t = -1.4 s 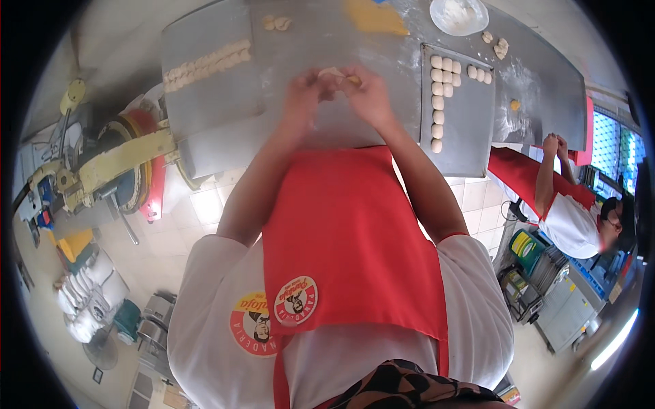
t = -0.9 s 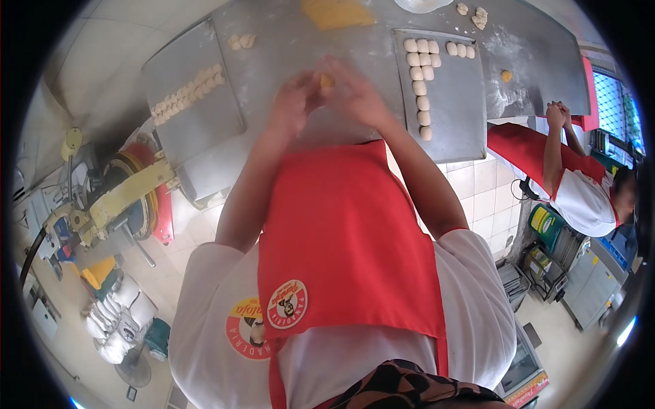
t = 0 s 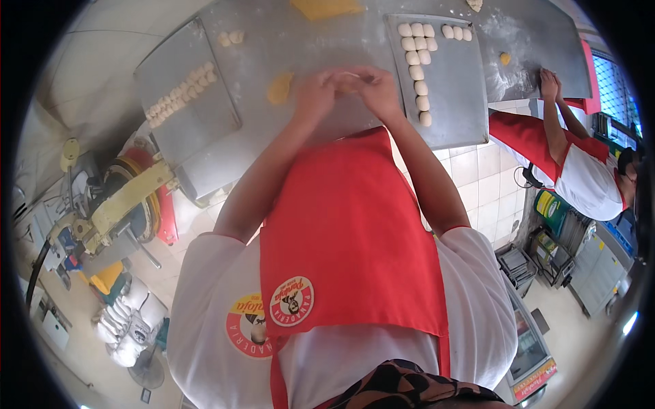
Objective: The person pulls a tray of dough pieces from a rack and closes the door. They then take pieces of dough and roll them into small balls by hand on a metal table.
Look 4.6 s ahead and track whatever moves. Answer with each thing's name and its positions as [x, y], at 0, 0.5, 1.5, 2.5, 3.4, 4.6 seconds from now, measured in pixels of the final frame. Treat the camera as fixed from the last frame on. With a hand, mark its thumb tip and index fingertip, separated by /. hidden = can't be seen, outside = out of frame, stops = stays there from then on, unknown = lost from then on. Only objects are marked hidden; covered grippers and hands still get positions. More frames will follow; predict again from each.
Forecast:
white dough piece: [347, 82] [354, 90] hidden [403, 79] [434, 62] hidden
left hand: [343, 79]/[342, 74] [350, 90]/[349, 82] [333, 101]/[328, 91] [386, 86]/[385, 71] [404, 82]/[408, 60] [273, 80]/[257, 72]
right hand: [348, 78]/[350, 74] [358, 92]/[355, 84] [333, 74]/[339, 55] [404, 82]/[407, 77] [432, 55]/[438, 55] [324, 59]/[320, 58]

